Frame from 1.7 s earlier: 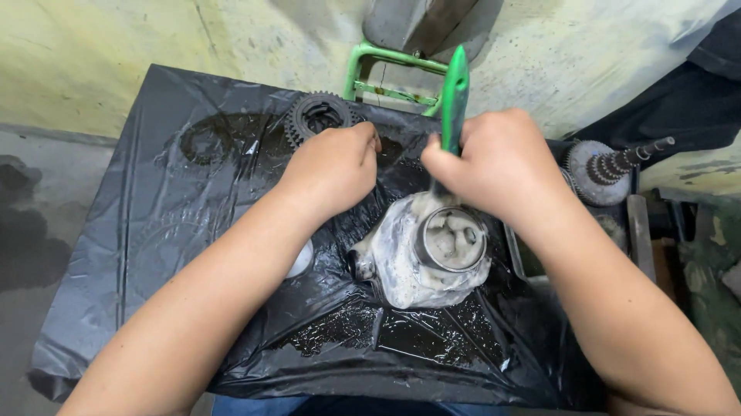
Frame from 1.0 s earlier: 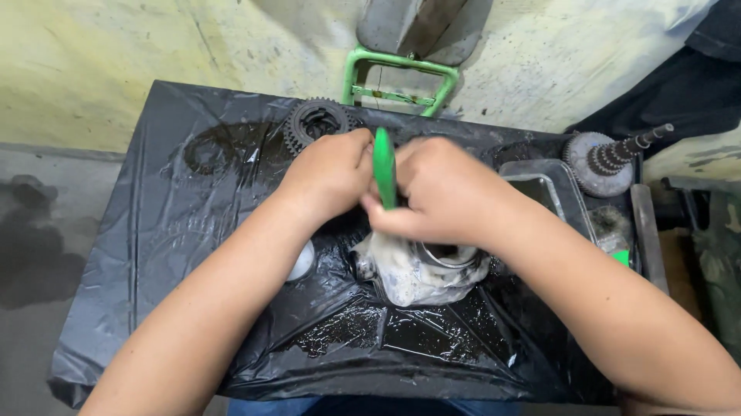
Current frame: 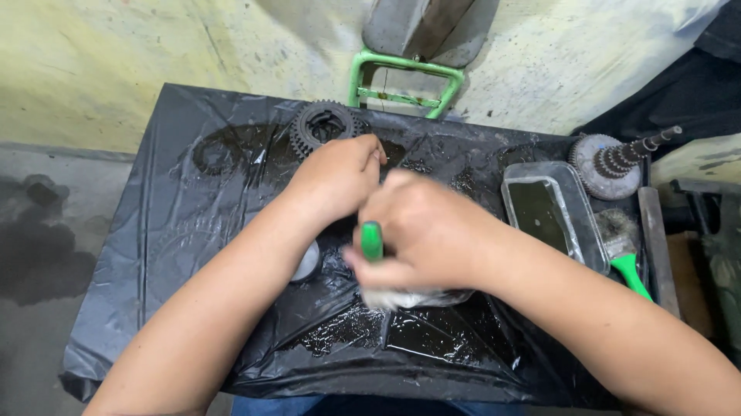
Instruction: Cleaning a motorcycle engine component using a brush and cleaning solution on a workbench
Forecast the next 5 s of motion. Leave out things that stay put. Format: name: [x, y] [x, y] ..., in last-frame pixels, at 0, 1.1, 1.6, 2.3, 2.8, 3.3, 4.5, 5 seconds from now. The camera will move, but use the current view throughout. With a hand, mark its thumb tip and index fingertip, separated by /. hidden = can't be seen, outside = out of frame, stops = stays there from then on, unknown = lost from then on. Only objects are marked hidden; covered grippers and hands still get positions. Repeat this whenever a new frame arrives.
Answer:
green-handled paintbrush with pale bristles: [372, 252] [381, 283] [392, 309] [365, 221] [415, 130] [426, 131] [479, 133] [543, 184]
right hand: [347, 257]/[393, 261] [376, 294]/[393, 277] [378, 321]/[413, 301] [359, 234]/[400, 233] [398, 158]/[444, 164] [415, 142]/[462, 169] [453, 156]/[490, 187] [510, 190]/[499, 218]

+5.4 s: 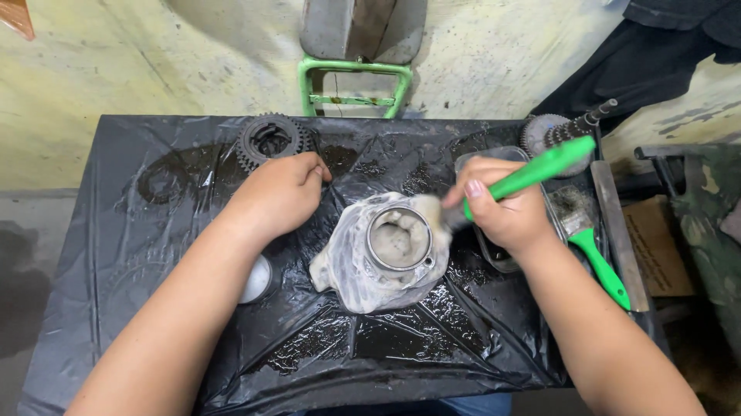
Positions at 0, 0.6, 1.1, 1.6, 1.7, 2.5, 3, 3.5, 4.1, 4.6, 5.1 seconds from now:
green-handled paintbrush with pale bristles: [500, 188] [507, 193] [508, 204] [494, 225] [505, 209] [418, 357] [320, 187] [449, 115] [411, 156] [451, 100] [349, 141]
left hand: [318, 169]/[324, 179] [319, 170]/[326, 181] [319, 174]/[328, 183] [321, 174]/[328, 183] [320, 173]/[328, 184] [319, 175]/[327, 179] [310, 164]/[304, 165] [303, 172]/[318, 177] [311, 173]/[314, 183] stops
right hand: [465, 181]/[446, 207] [463, 191]/[451, 223] [460, 194]/[446, 212] [453, 225]/[444, 258] [463, 205]/[445, 229] [395, 349]/[389, 313] [311, 198]/[353, 214] [423, 111]/[479, 151] [384, 161]/[437, 190] [424, 93]/[482, 140] [328, 154]/[385, 174]

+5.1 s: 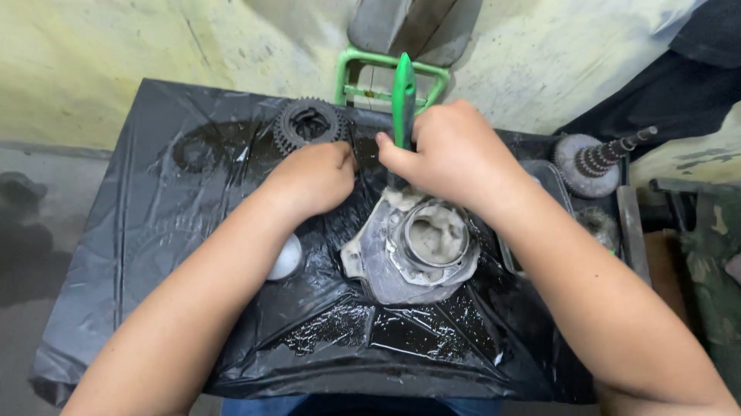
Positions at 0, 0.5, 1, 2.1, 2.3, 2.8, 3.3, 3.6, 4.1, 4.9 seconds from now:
green-handled paintbrush with pale bristles: [402, 133] [352, 189] [355, 268] [465, 347] [505, 334] [536, 328] [557, 283] [563, 273] [550, 285] [561, 246]
left hand: [351, 158]/[351, 167] [351, 161]/[353, 175] [346, 160]/[355, 171] [351, 166]/[363, 176] [352, 165]/[363, 176] [353, 166]/[364, 177] [361, 163]/[365, 174] [361, 156]/[369, 167] [373, 163]/[380, 175] [373, 167]/[380, 176]
right hand: [379, 143]/[431, 169] [330, 196]/[377, 213] [328, 267]/[359, 268] [442, 335]/[440, 300] [483, 316]/[465, 281] [502, 321]/[472, 292] [525, 257]/[491, 254] [532, 244]/[495, 246] [514, 265]/[477, 279] [536, 226]/[495, 241]

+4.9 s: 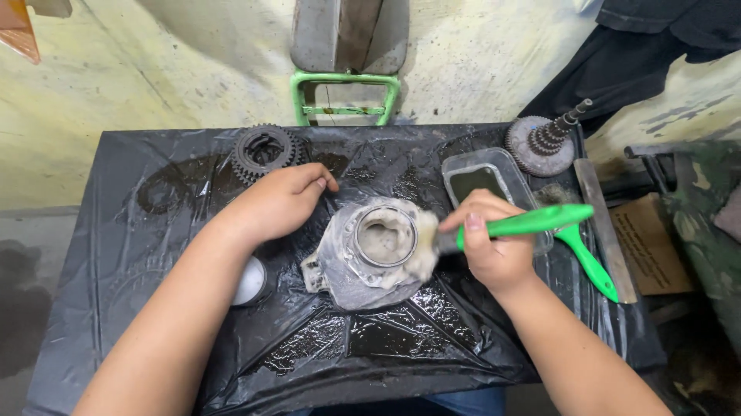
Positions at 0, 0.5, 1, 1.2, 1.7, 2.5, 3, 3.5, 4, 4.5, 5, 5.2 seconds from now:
green-handled paintbrush with pale bristles: [500, 229] [500, 237] [496, 250] [506, 256] [483, 283] [447, 336] [458, 331] [467, 322] [487, 286] [502, 258] [505, 261] [500, 246]
right hand: [472, 213]/[443, 234] [460, 220]/[442, 229] [460, 245]/[438, 259] [466, 236]/[446, 249] [450, 276]/[430, 274] [423, 311]/[424, 305] [425, 320]/[430, 296] [425, 316]/[422, 298] [455, 282]/[430, 279] [468, 244]/[446, 260] [470, 245]/[446, 260] [475, 236]/[449, 259]

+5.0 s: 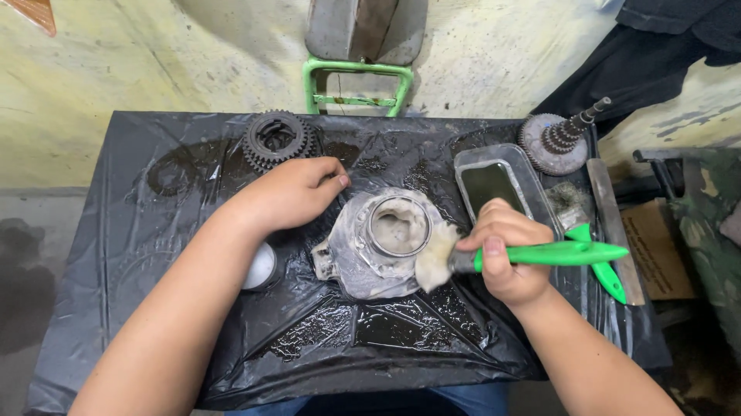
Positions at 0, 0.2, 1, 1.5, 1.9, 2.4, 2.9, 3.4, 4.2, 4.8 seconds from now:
green-handled paintbrush with pale bristles: [519, 255] [514, 240] [517, 251] [492, 250] [516, 237] [510, 247] [502, 245] [522, 236] [520, 264] [500, 261]
right hand: [485, 237]/[458, 253] [490, 229]/[460, 252] [482, 231]/[459, 231] [458, 231]/[455, 219] [491, 221]/[464, 240] [482, 237]/[458, 261] [471, 224]/[454, 221] [509, 208]/[477, 210] [501, 243]/[466, 237] [487, 250]/[455, 235]

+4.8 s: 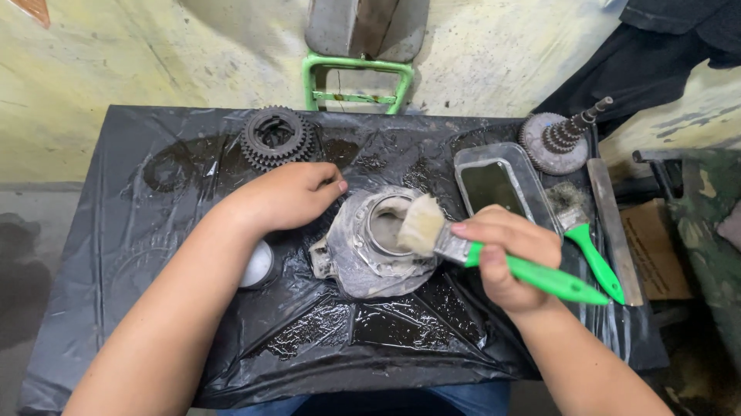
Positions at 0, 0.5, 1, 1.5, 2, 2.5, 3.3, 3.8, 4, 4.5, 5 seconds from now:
green-handled paintbrush with pale bristles: [500, 261] [523, 245] [484, 253] [524, 257] [514, 270] [540, 239] [511, 244] [503, 248] [502, 243] [511, 264] [516, 249]
right hand: [487, 249]/[455, 234] [527, 234]/[497, 211] [470, 244]/[452, 223] [511, 233]/[476, 239] [490, 254]/[456, 267] [546, 220]/[516, 223] [499, 226]/[471, 250] [484, 223]/[472, 231] [488, 220]/[462, 246] [486, 239]/[471, 248] [493, 225]/[477, 228]

